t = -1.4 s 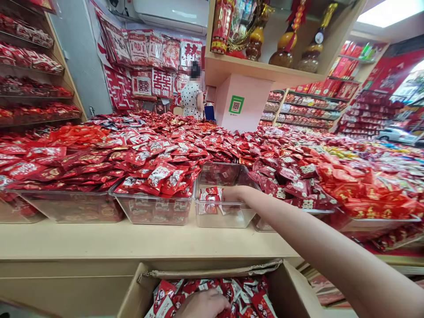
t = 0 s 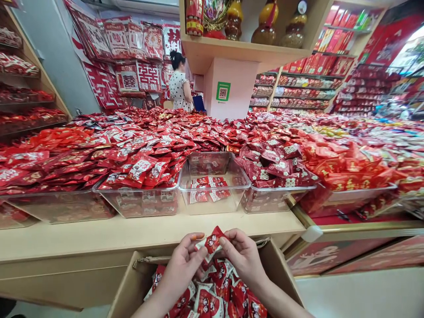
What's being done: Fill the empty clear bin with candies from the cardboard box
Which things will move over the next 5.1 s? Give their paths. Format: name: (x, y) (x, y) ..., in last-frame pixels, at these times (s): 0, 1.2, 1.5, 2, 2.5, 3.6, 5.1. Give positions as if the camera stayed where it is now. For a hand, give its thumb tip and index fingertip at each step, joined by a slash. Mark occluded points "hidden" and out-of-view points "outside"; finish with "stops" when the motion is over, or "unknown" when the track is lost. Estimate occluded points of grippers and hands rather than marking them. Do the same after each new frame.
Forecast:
red and white candy packet: (211, 245) (206, 253) (206, 253) (207, 253) (207, 248) (206, 254) hidden
left hand: (206, 245)/(205, 240) (205, 253)/(202, 242) (204, 252)/(202, 240) (203, 248)/(203, 241) (205, 249)/(199, 237) (203, 249)/(201, 237) (201, 262)/(207, 257)
right hand: (221, 241)/(222, 245) (211, 257)/(214, 255) (211, 256)/(216, 257) (213, 254)/(218, 256) (212, 254)/(217, 253) (216, 245)/(217, 244) (190, 198)/(188, 198)

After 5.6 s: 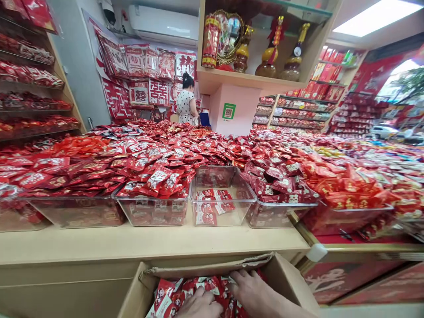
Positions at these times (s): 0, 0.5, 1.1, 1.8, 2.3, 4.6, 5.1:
red and white candy packet: hidden hidden hidden (232, 276) (230, 288) (231, 216) (231, 216)
red and white candy packet: hidden hidden (223, 282) (217, 272) (217, 273) (208, 270) (205, 266)
right hand: outside/(231, 303) (246, 303)/(234, 300) (231, 269)/(230, 263) (231, 279)/(231, 271) (237, 268)/(239, 273) (222, 201)/(227, 198) unknown

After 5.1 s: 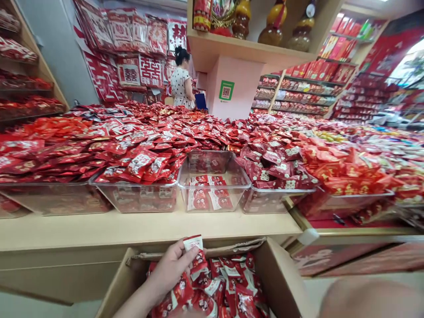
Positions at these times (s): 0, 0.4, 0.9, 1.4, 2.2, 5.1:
red and white candy packet: (195, 253) (203, 256) (202, 253) (208, 271) (210, 259) (201, 178)
left hand: (203, 247)/(205, 247) (204, 256)/(208, 250) (207, 252)/(209, 249) (208, 255)/(211, 245) (209, 254)/(216, 256) (207, 258)/(213, 254)

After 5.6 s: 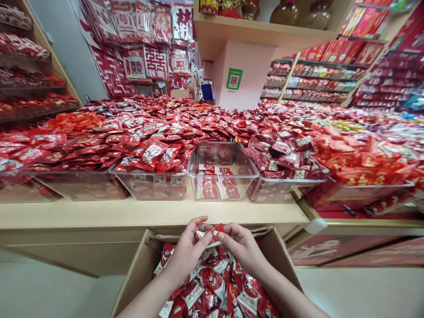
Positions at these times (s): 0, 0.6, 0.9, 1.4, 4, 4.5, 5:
red and white candy packet: (212, 234) (215, 231) (216, 234) (214, 232) hidden (221, 167) (221, 167)
left hand: (210, 230)/(208, 218) (216, 235)/(212, 224) (214, 235)/(210, 218) (215, 237)/(217, 230) unknown
right hand: (219, 234)/(219, 239) (223, 232)/(225, 235) (228, 231)/(222, 217) (223, 236)/(221, 235) unknown

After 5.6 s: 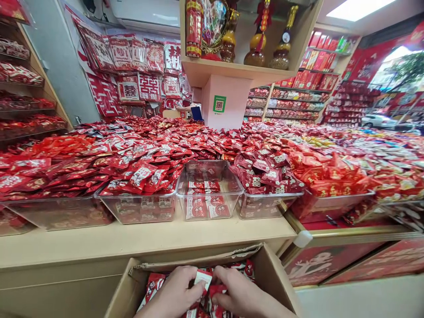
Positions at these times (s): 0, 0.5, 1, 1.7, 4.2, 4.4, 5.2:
red and white candy packet: hidden (218, 266) (222, 256) (206, 271) (194, 193) stops
red and white candy packet: (202, 282) (196, 259) (192, 255) (193, 263) hidden (200, 270) (207, 259)
left hand: (202, 280)/(200, 293) (212, 271)/(209, 271) (208, 260)/(204, 261) (211, 269)/(207, 263) unknown
right hand: (219, 299)/(214, 287) (223, 254)/(226, 261) (232, 251)/(233, 251) (213, 284)/(210, 274) (189, 253)/(184, 241) (205, 271)/(204, 270) (212, 263)/(216, 251)

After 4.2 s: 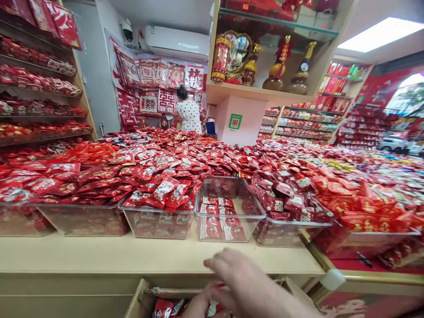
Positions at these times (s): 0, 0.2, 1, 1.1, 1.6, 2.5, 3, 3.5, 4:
red and white candy packet: hidden (221, 303) (229, 289) (230, 287) (224, 283) (224, 296) (226, 189) (226, 205) (227, 208)
right hand: (213, 280)/(207, 265) (227, 305)/(225, 303) (237, 296)/(239, 282) (235, 292)/(240, 284) (241, 282)/(236, 265) (224, 309)/(225, 299) (230, 193)/(226, 188) (223, 206)/(226, 206) (224, 212)/(228, 211)

